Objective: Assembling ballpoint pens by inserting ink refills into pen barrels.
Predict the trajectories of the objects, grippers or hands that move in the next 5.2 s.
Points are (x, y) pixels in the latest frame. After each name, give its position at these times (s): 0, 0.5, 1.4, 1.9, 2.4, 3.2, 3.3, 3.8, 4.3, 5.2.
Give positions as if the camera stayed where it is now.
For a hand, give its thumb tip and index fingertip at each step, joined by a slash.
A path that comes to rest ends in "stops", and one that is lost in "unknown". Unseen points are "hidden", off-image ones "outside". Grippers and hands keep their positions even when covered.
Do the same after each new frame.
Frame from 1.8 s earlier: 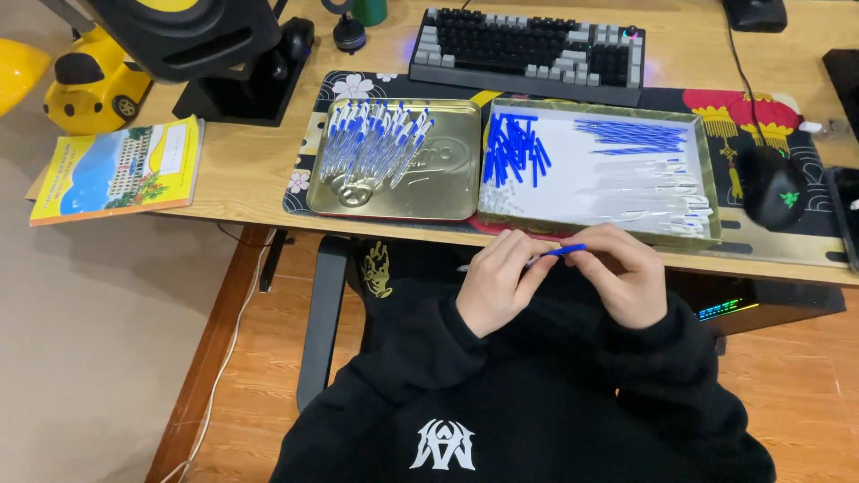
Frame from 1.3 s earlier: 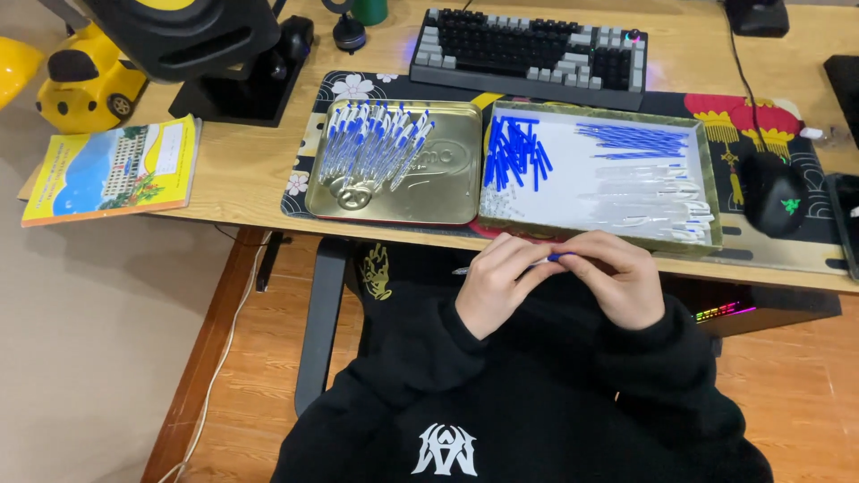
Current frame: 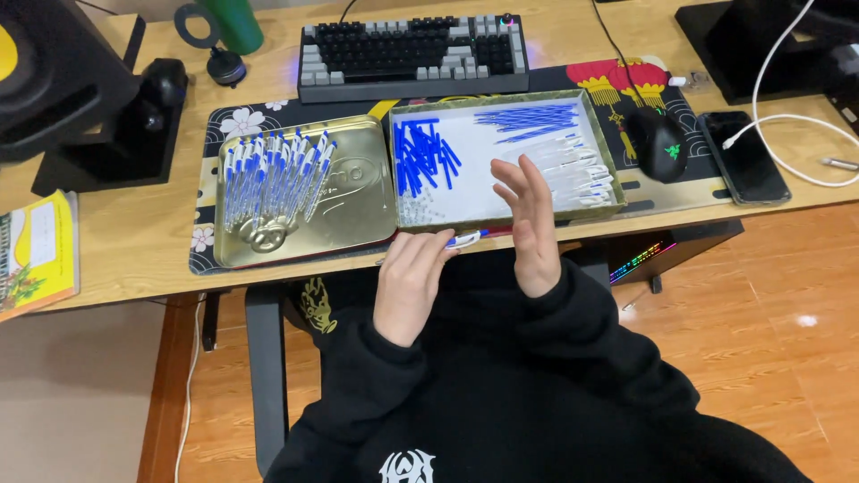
clear ballpoint pen with white clip: (436, 247) (347, 202) (316, 168) (313, 172) (309, 178) stops
clear pen barrel with white clip: hidden hidden hidden hidden hidden (536, 208) (536, 208) (503, 207) (365, 166) (357, 264)
left hand: (455, 251)/(455, 230) (366, 199)/(355, 190) (340, 163)/(316, 151) (363, 153)/(352, 154) (412, 228)/(409, 211) (391, 235)/(395, 198) (388, 235)/(391, 196) (410, 235)/(403, 198) (375, 220)/(361, 190) (388, 245)/(377, 240)
right hand: (524, 226)/(525, 158) (512, 199)/(523, 159) (527, 177)/(530, 152) (572, 125)/(564, 125) (540, 186)/(538, 182) (511, 224)/(513, 213) (513, 221)/(520, 210) (511, 199)/(513, 205) (459, 144)/(449, 160) (440, 191)/(429, 178)

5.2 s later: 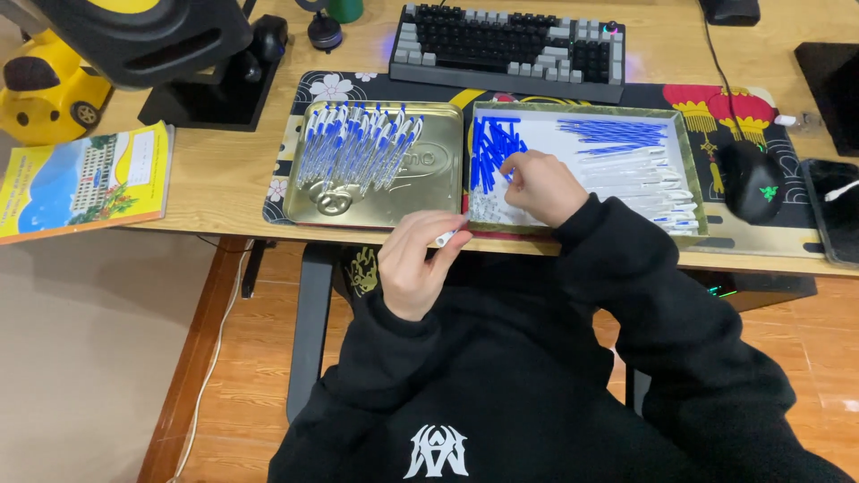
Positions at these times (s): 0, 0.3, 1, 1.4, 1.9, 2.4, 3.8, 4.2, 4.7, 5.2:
clear pen barrel with white clip: (440, 241) (462, 231) (463, 229) (464, 229) (463, 227) (463, 226) (460, 243) (437, 230) stops
small pen spring: hidden (509, 207) (496, 218) (496, 218) hidden hidden hidden hidden hidden hidden
thin blue ink refill: hidden hidden hidden hidden hidden (607, 122) (558, 201) hidden hidden hidden
blue pen plunger: hidden hidden hidden hidden hidden hidden hidden hidden (505, 135) (499, 171)
left hand: (474, 229)/(464, 223) (498, 232)/(493, 219) (492, 228)/(494, 194) (493, 228)/(494, 195) (492, 224)/(489, 192) (494, 224)/(491, 195) (507, 232)/(513, 220) (471, 212)/(470, 196) (476, 213)/(474, 199) (475, 217)/(475, 202)
right hand: (514, 189)/(505, 175) (521, 202)/(509, 192) (505, 221)/(497, 211) (507, 221)/(499, 213) (568, 139)/(567, 145) (610, 141)/(616, 139) (540, 211)/(536, 202) (545, 152)/(538, 141) (500, 143)/(503, 140) (495, 165)/(494, 152)

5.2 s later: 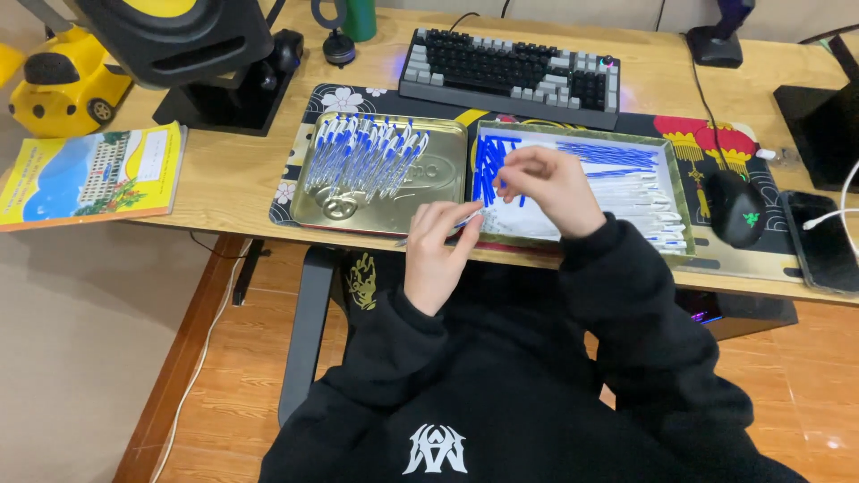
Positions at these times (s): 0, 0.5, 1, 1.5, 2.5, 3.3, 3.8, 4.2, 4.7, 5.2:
clear pen barrel with white clip: (443, 228) (456, 231) (455, 234) (448, 232) (465, 240) (502, 237) (522, 246) (506, 243) (418, 178) (412, 162)
blue pen plunger: (503, 180) (511, 206) (510, 212) (504, 216) hidden hidden hidden hidden hidden hidden
left hand: (480, 220)/(481, 206) (489, 226)/(493, 214) (491, 229)/(493, 216) (486, 227)/(487, 217) (501, 239)/(512, 231) (513, 249)/(510, 232) (537, 254)/(538, 239) (529, 251)/(527, 236) (427, 175)/(426, 169) (452, 169)/(420, 149)
right hand: (500, 174)/(499, 162) (500, 215)/(502, 204) (495, 220)/(500, 207) (526, 203)/(517, 203) (512, 235)/(503, 209) (592, 197)/(565, 180) (588, 230)/(589, 173) (563, 244)/(596, 175) (625, 200)/(657, 170) (620, 195)/(648, 169)

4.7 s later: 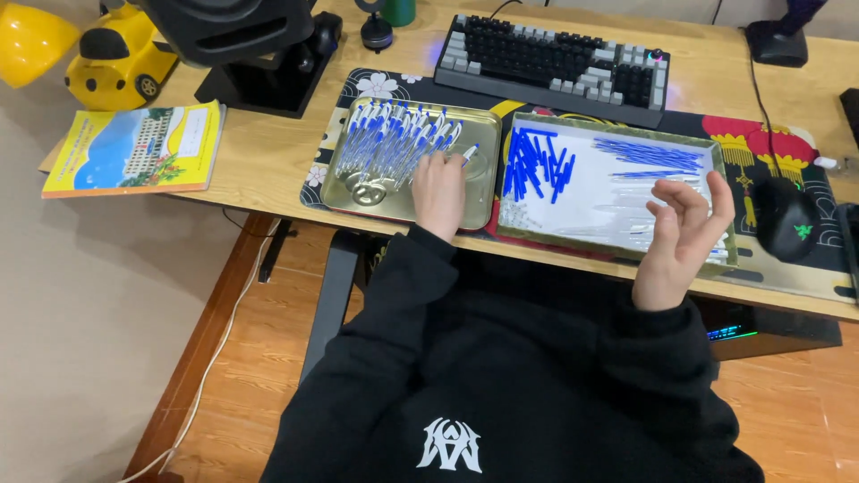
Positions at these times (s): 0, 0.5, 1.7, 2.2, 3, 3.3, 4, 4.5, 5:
clear pen barrel with white clip: (451, 172) (445, 154) hidden hidden (449, 150) stops
clear pen barrel with white clip: hidden hidden hidden (655, 205) (659, 188) (598, 215) (531, 193) (487, 209) (479, 210)
left hand: (459, 169)/(459, 162) (485, 164)/(454, 141) (465, 148)/(453, 134) (482, 157)/(457, 130) (555, 187)/(558, 157) (581, 248)/(599, 228) (530, 216)/(523, 200) (479, 196)/(488, 197) (480, 198)/(486, 194)
right hand: (670, 207)/(708, 178) (665, 202)/(698, 176) (636, 203)/(634, 196) (637, 201)/(638, 197) (637, 194)/(637, 172) (678, 201)/(678, 165) (770, 182)/(787, 176) (544, 213)/(540, 214) (519, 225)/(518, 217)

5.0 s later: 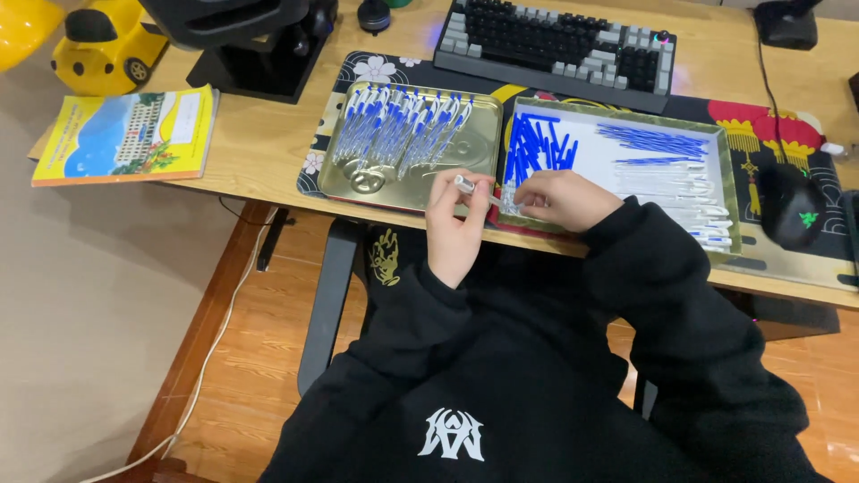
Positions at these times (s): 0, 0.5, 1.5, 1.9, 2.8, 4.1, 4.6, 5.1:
clear pen barrel with white clip: (483, 195) (487, 194) (499, 214) (494, 213) (527, 209) (514, 209) (512, 214) (532, 229)
small pen spring: hidden hidden (528, 194) (526, 200) (560, 196) hidden hidden hidden
thin blue ink refill: hidden hidden hidden hidden hidden (655, 159) (672, 156) (616, 185)
left hand: (484, 182)/(490, 178) (501, 191)/(505, 191) (536, 216)/(528, 193) (518, 209)/(521, 202) (565, 211)/(551, 185) (543, 209)/(544, 197) (540, 206)/(544, 192) (556, 230)/(559, 211)
right hand: (523, 210)/(521, 202) (536, 211)/(530, 201) (534, 189)/(536, 175) (528, 202)/(530, 196) (567, 193)/(565, 186) (643, 158)/(647, 158) (679, 136)/(663, 131) (577, 204)/(570, 197)

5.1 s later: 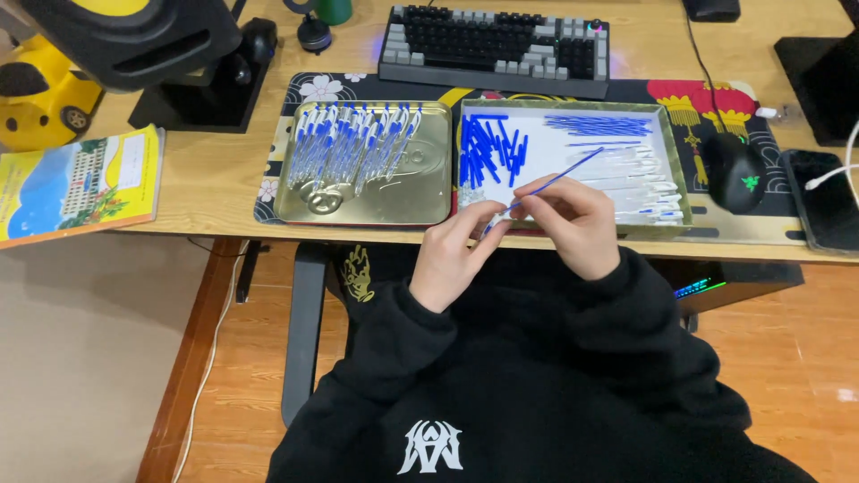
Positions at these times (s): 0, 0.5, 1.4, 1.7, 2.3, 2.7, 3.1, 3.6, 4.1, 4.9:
clear pen barrel with white clip: (483, 229) (469, 228) (435, 208) (449, 223) (444, 229) (444, 227) (444, 228) (455, 229) (464, 231) (482, 239)
thin blue ink refill: (556, 177) (532, 176) hidden hidden hidden hidden hidden hidden hidden hidden
blue pen plunger: hidden hidden (499, 162) (514, 164) (498, 197) (501, 198) (504, 201) (509, 205) (512, 211) hidden
left hand: (507, 227)/(507, 208) (495, 219)/(492, 201) (453, 196)/(451, 177) (481, 207)/(478, 195) (484, 213)/(478, 205) (482, 211)/(471, 204) (485, 214)/(472, 208) (495, 218)/(489, 213) (499, 225)/(494, 216) (512, 239)/(517, 223)
right hand: (522, 200)/(514, 194) (506, 196)/(502, 191) (496, 178)/(495, 167) (508, 172)/(506, 157) (496, 202)/(491, 191) (498, 203)/(493, 192) (502, 208)/(494, 198) (516, 205)/(500, 194) (523, 206)/(511, 205) (513, 253)/(511, 157)

